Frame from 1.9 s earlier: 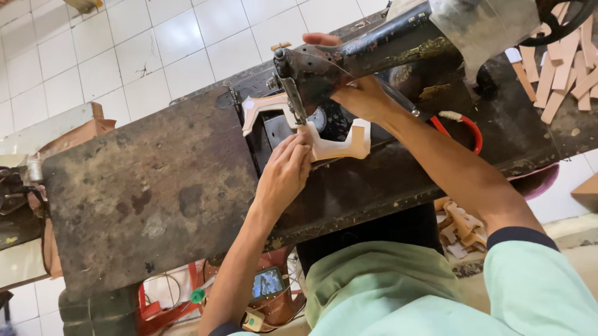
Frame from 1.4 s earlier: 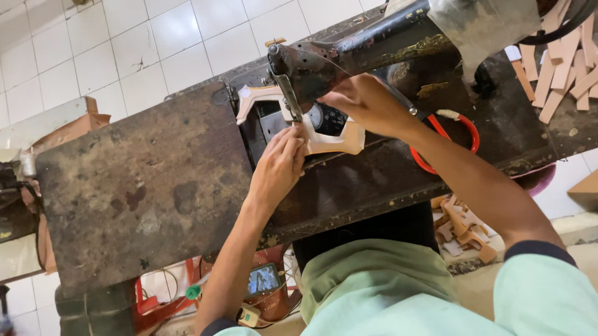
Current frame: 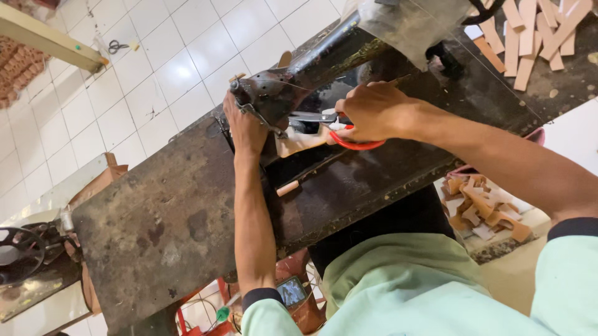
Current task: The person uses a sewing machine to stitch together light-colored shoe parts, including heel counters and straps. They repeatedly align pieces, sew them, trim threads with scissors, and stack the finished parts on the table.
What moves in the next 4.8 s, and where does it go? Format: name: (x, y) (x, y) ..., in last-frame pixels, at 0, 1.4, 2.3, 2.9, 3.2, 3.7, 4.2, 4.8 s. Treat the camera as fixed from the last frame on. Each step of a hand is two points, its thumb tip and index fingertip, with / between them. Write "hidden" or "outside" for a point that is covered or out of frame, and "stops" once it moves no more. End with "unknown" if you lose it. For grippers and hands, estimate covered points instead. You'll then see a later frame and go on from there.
cream U-shaped shoe part: (303, 142) (326, 116) (341, 112) (333, 130) (331, 130) (332, 131) (322, 132) (322, 137)
red-handled scissors: (338, 121) (443, 97) stops
left hand: (272, 103)/(255, 82) (311, 140)/(307, 122) (337, 127)/(332, 117) (340, 149)/(337, 127) (339, 147)/(335, 126) (332, 147)/(328, 130) (314, 147)/(315, 134) (331, 170)/(327, 155)
right hand: (334, 138)/(347, 117) (324, 132)/(321, 118) (337, 127)/(346, 113) (331, 93)/(331, 89) (336, 89)/(334, 86) (339, 90)/(341, 88) (350, 145)/(349, 135) (357, 158)/(353, 154)

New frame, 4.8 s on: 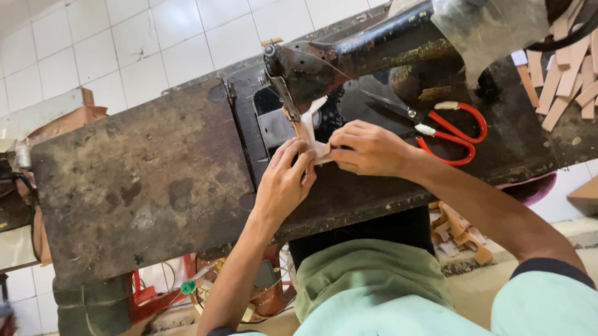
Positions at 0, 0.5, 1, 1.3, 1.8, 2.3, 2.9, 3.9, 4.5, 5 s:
cream U-shaped shoe part: (309, 133) (309, 132) (311, 133) (311, 133) (321, 109) (309, 117) (265, 111) (258, 123) (270, 114) (264, 111)
black spoked sewing machine handwheel: (561, 8) (561, 8) hidden hidden hidden hidden hidden hidden (549, 35) outside
left hand: (310, 167)/(310, 152) (306, 163)/(310, 144) (299, 151)/(310, 132) (290, 153)/(305, 134) (304, 143)/(297, 135) (297, 138)/(290, 114) (297, 145)/(288, 134) (302, 136)/(288, 129) (259, 119)/(253, 106) (250, 113)/(236, 102)
right hand: (338, 161)/(335, 157) (336, 158)/(331, 149) (339, 152)/(330, 139) (340, 151)/(325, 141) (330, 162)/(313, 153) (315, 98)/(310, 97) (318, 112)/(310, 107) (372, 125)/(366, 102) (560, 24)/(556, 27) (407, 97)/(403, 96)

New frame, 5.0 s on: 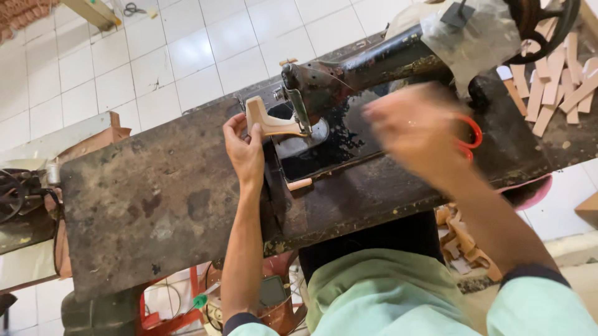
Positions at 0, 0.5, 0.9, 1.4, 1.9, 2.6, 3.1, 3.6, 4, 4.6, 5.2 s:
cream U-shaped shoe part: (269, 123) (282, 156) (272, 145) (288, 154) stops
red-handled scissors: (448, 129) (448, 129) (448, 129) (448, 129) (448, 129) (413, 206) (415, 217) (435, 144) (441, 136) stops
tan strap with white tip: hidden hidden outside outside (421, 189) (328, 173) (324, 189) (343, 196) (366, 194) (368, 208) (371, 209)
left hand: (256, 124)/(243, 115) (263, 176)/(232, 156) (261, 169)/(253, 156) (324, 173)/(322, 165) (395, 180)/(386, 156) (342, 182)/(339, 174) (342, 197)/(336, 185) (345, 185)/(342, 179) (353, 198)/(353, 183) (358, 192)/(357, 188) (361, 192)/(360, 190)
right hand: (395, 100)/(392, 99) (317, 113)/(317, 113) outside outside (422, 195)/(428, 176) (394, 227)/(411, 193) (397, 235)/(406, 205) (434, 160)/(447, 129) (370, 194)/(372, 177) (368, 203)/(367, 187) (373, 204)/(368, 187)

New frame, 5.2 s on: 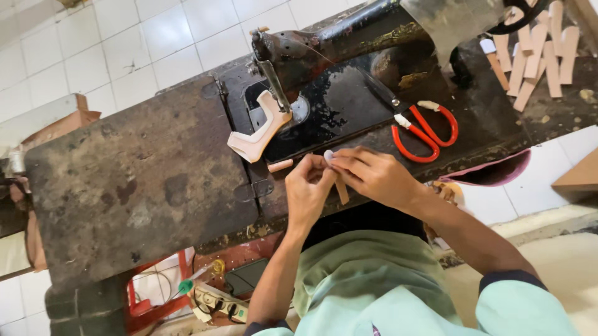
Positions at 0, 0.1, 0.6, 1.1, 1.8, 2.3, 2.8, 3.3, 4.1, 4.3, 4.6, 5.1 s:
cream U-shaped shoe part: (263, 132) (263, 132) (263, 132) (263, 132) (263, 132) (252, 115) (271, 132) (264, 126) (259, 118) (258, 116) (252, 112) (250, 108)
tan strap with white tip: (338, 180) (338, 183) (334, 172) (330, 160) (414, 91) (359, 145) stops
small white fastener tab: (329, 157) (330, 158) (326, 152) (324, 149) (336, 150) (345, 114) (307, 111) (286, 111) (279, 107) stops
black spoked sewing machine handwheel: (514, 2) (514, 2) (514, 2) (514, 2) (514, 2) (514, 2) (514, 2) (514, 2) outside outside outside outside
left hand: (332, 167)/(330, 165) (334, 169)/(332, 168) (327, 159)/(323, 158) (323, 152)/(326, 151) (337, 154)/(335, 156) (273, 124)/(269, 115) (282, 131)/(280, 119) (284, 133)/(280, 121) (280, 133)/(283, 105) (281, 132)/(283, 105) (271, 127)/(277, 110) (266, 124)/(272, 109)
right hand: (342, 177)/(337, 161) (341, 175)/(337, 160) (339, 164)/(335, 149) (333, 163)/(327, 148) (396, 96)/(398, 94) (354, 115)/(355, 105) (315, 107)/(313, 103) (294, 107)/(301, 102) outside outside (305, 91)/(295, 82) (297, 72)/(295, 63)

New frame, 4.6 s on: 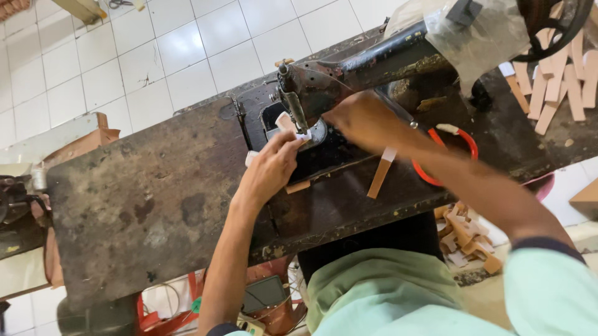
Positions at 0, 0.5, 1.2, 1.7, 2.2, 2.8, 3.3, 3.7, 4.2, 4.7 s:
cream U-shaped shoe part: (276, 140) (274, 137) (321, 171) (328, 156) (334, 140) (321, 130) (294, 120) (279, 137) (298, 152) (323, 149)
left hand: (295, 155)/(301, 139) (290, 153)/(297, 139) (325, 159)/(310, 141) (299, 146)/(288, 135) (306, 154)/(295, 139) (324, 164)/(300, 148) (298, 145)/(298, 131) (305, 155)/(296, 137) (334, 168)/(310, 145) (349, 159)/(323, 137)
right hand: (330, 123)/(319, 114) (321, 103)/(319, 94) (323, 109)/(323, 109) (321, 110)/(322, 113) (322, 111)/(318, 112) (320, 110)/(315, 110) (323, 110)/(318, 114) (320, 110)/(317, 113) (333, 122)/(336, 121) unknown

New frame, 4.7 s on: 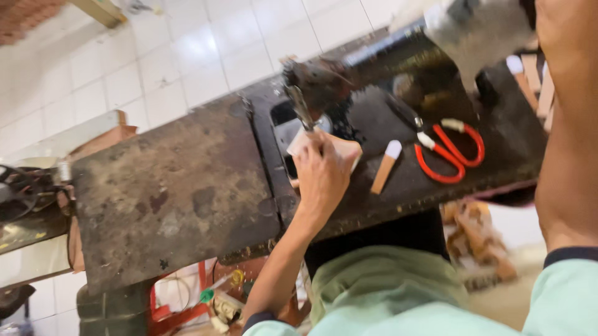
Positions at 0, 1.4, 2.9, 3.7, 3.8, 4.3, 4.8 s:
cream U-shaped shoe part: (325, 145) (334, 162) (325, 182) (316, 168) (307, 153) stops
tan strap with white tip: (386, 167) (386, 167) (386, 167) (398, 162) (394, 163) (384, 156) (387, 155)
small white fastener tab: hidden (301, 148) (296, 166) hidden hidden hidden hidden
left hand: (349, 155)/(324, 133) (302, 154)/(297, 163) (294, 168)/(288, 186) (286, 151)/(280, 142) (278, 143)/(273, 135) (288, 140)/(280, 130) (293, 137)/(275, 128)

